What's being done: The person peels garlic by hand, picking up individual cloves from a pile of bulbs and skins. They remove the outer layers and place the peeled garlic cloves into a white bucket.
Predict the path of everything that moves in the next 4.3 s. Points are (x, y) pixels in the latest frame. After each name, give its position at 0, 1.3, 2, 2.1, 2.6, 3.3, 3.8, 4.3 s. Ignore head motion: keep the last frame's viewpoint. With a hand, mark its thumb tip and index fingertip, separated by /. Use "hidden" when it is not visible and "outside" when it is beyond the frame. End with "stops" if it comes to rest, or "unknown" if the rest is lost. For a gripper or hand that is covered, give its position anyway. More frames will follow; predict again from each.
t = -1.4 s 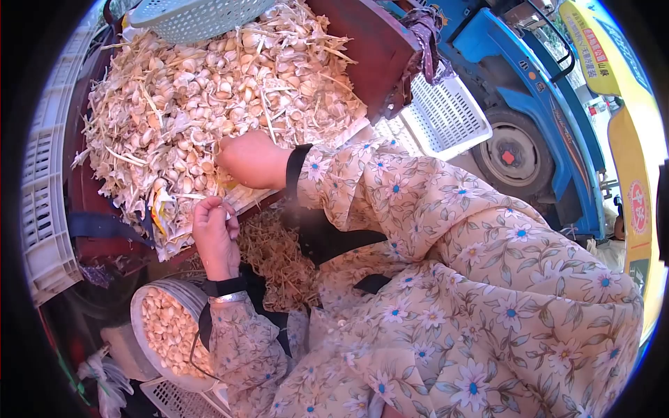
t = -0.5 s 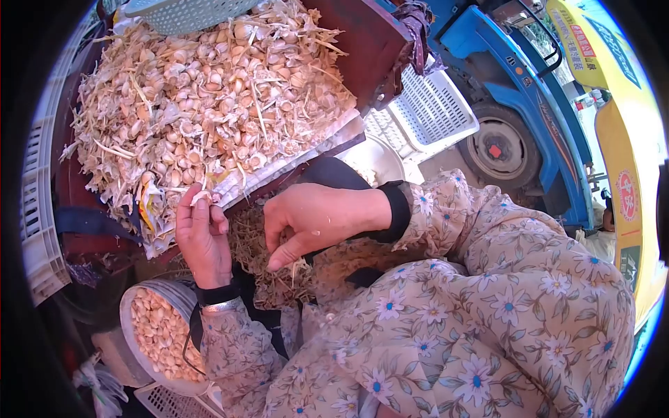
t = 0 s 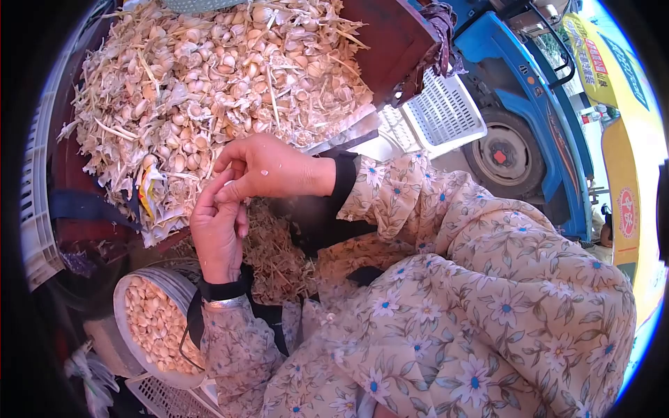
small handful of garlic cloves: hidden (231, 206) (228, 205) (224, 207) (225, 203) (227, 197) (227, 194) (205, 192)
yellowish garlic clove: hidden hidden (213, 158) (212, 154) (253, 188) hidden hidden hidden
slender white garlic clove: hidden hidden hidden hidden hidden hidden (229, 122) (213, 166)
left hand: (232, 190)/(229, 172) (217, 185)/(226, 176) (214, 185)/(223, 178) (209, 185)/(220, 177) (239, 183)/(247, 180) (219, 180)/(221, 175) (217, 174)/(222, 169) (209, 173)/(208, 162)
right hand: (224, 193)/(225, 173) (242, 154)/(242, 147) (218, 161)/(213, 150) (218, 158)/(213, 147) (260, 192)/(261, 183) (227, 138)/(221, 127) (232, 137)/(227, 124) (225, 174)/(219, 162)

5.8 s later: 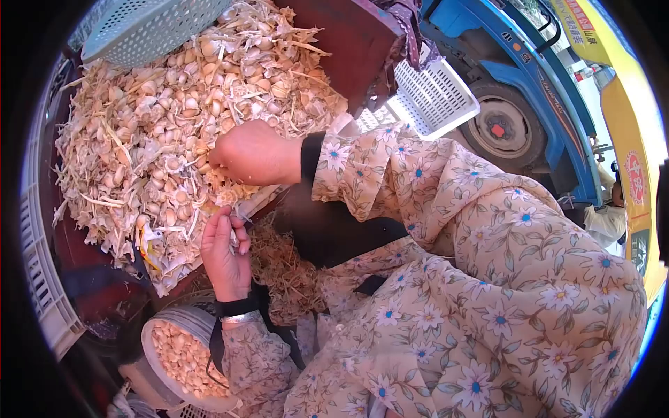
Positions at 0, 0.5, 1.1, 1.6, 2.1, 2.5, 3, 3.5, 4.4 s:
small handful of garlic cloves: (233, 237) (229, 240) (229, 241) (230, 239) (218, 240) (176, 310) hidden hidden hidden
left hand: (222, 216)/(228, 207) (220, 221)/(222, 209) (218, 220)/(222, 212) (218, 217)/(221, 210) (204, 220)/(207, 213) (153, 290)/(155, 276) (159, 356)/(151, 350) (230, 213)/(220, 202) (230, 189)/(219, 174)
right hand: (231, 171)/(231, 166) (221, 167)/(219, 160) (211, 173)/(214, 170) (205, 175)/(205, 172) (213, 148)/(210, 141) (382, 164)/(377, 148) (257, 191)/(245, 175) (244, 201)/(234, 190) (260, 189)/(249, 180)

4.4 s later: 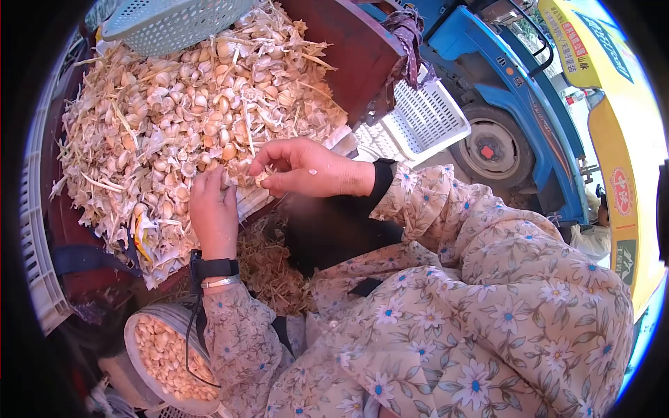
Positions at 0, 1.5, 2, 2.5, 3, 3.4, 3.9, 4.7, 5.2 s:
garlic clove with loose papery skin: (262, 180) (278, 199) (277, 223) (271, 213) (250, 193) (250, 201) (239, 200) (262, 192) (266, 217)
plump pale garlic clove: hidden hidden hidden (221, 172) (224, 199) (225, 205) (226, 214) (275, 217) (274, 255)
left hand: (230, 188)/(222, 171) (253, 181)/(248, 165) (252, 180)/(247, 170) (219, 176)/(229, 176) (246, 191)/(245, 178) (245, 193)/(248, 181) (235, 196)/(235, 191) (262, 193)/(260, 181) (257, 226)/(273, 216)
right hand: (263, 186)/(253, 177) (279, 200)/(276, 198) (284, 210)/(266, 214) (285, 210)/(274, 204) (265, 204)/(264, 198) (268, 212)/(262, 193) (258, 203)/(264, 197) (271, 197)/(267, 184) (300, 201)/(284, 184)

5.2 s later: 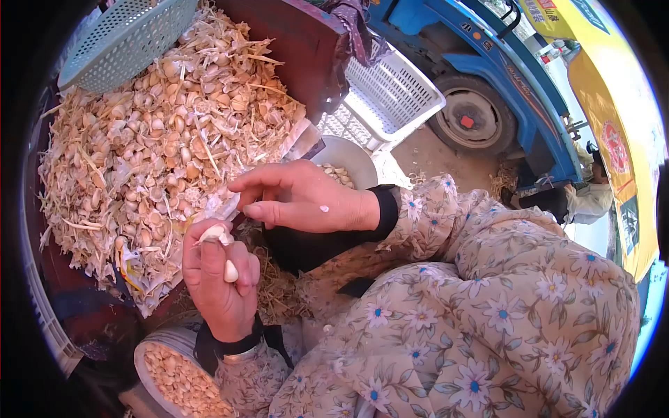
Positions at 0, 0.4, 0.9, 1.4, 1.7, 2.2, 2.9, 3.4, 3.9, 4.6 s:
garlic clove with loose papery skin: (215, 234) (263, 210) (311, 187) (347, 172) hidden hidden hidden hidden hidden hidden
left hand: (207, 245)/(223, 232) outside unknown
right hand: (256, 209)/(238, 194) (265, 189)/(252, 184) (296, 161)/(292, 153) (383, 142)/(377, 136) (352, 141)/(347, 131) (273, 122)/(267, 116) (266, 137)/(264, 124) (252, 167)/(240, 158) (234, 185)/(221, 176) (232, 176)/(222, 163)

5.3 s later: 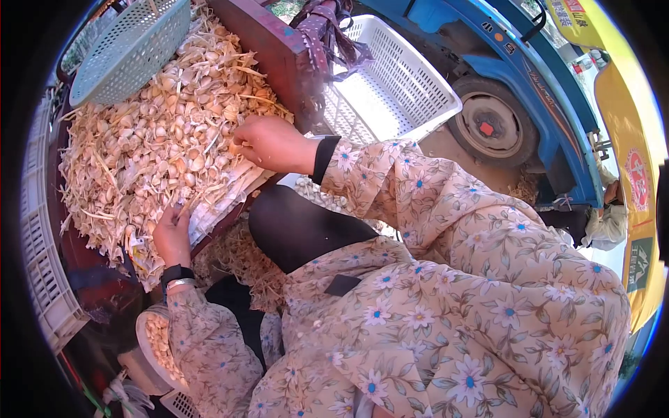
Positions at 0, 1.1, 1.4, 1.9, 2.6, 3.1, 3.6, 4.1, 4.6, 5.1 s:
small white garlic clove: hidden hidden hidden hidden hidden (179, 204) (197, 200) (286, 191) hidden hidden
small white garlic clove: hidden hidden hidden hidden hidden (197, 130) (214, 144) (305, 161) hidden hidden
left hand: (184, 212)/(181, 215) (165, 260)/(153, 243) (159, 261)/(158, 249) (214, 165)/(210, 162) (190, 182)/(195, 181) (174, 207)/(173, 194) (195, 203)/(196, 185) (283, 191)/(291, 173) (228, 215)/(233, 204) (207, 209)/(193, 198)
right hand: (245, 150)/(243, 143) (245, 140)/(238, 134) (288, 172)/(283, 166) (289, 172)/(282, 164) (239, 152)/(245, 138) (196, 146)/(202, 145) (221, 150)/(214, 146) (316, 159)/(295, 157) (306, 162)/(300, 153) (225, 199)/(207, 171)

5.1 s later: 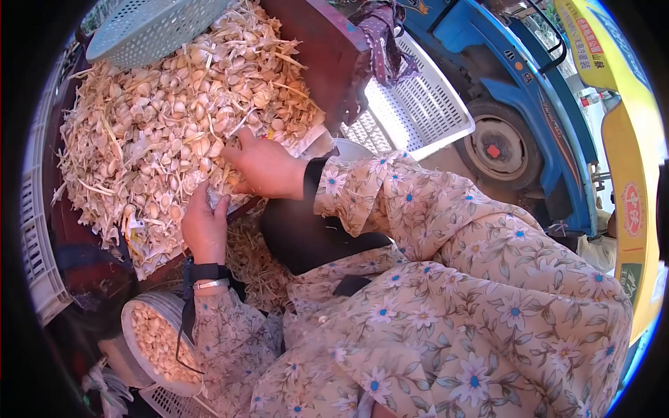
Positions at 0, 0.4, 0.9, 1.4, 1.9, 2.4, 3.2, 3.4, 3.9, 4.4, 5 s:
pinkish garlic cloves: hidden hidden hidden hidden hidden hidden hidden (191, 203) hidden hidden (197, 221)
left hand: (221, 198)/(207, 184) (197, 197)/(191, 191) (206, 216)/(201, 207) (181, 200)/(173, 188) (170, 224)/(163, 223) (183, 216)/(185, 210) (196, 222)/(193, 216) (197, 210)/(186, 198) (201, 208)/(190, 206) (189, 207)/(190, 208) (183, 203)/(196, 193)
right hand: (244, 189)/(229, 156) (233, 185)/(222, 177) (244, 216)/(233, 213) (198, 197)/(193, 184) (200, 200)/(195, 185) (196, 177)/(192, 170) (211, 210)/(204, 199) (227, 167)/(224, 161) (223, 186)/(219, 178) (210, 169)/(207, 163) (196, 197)/(192, 190)

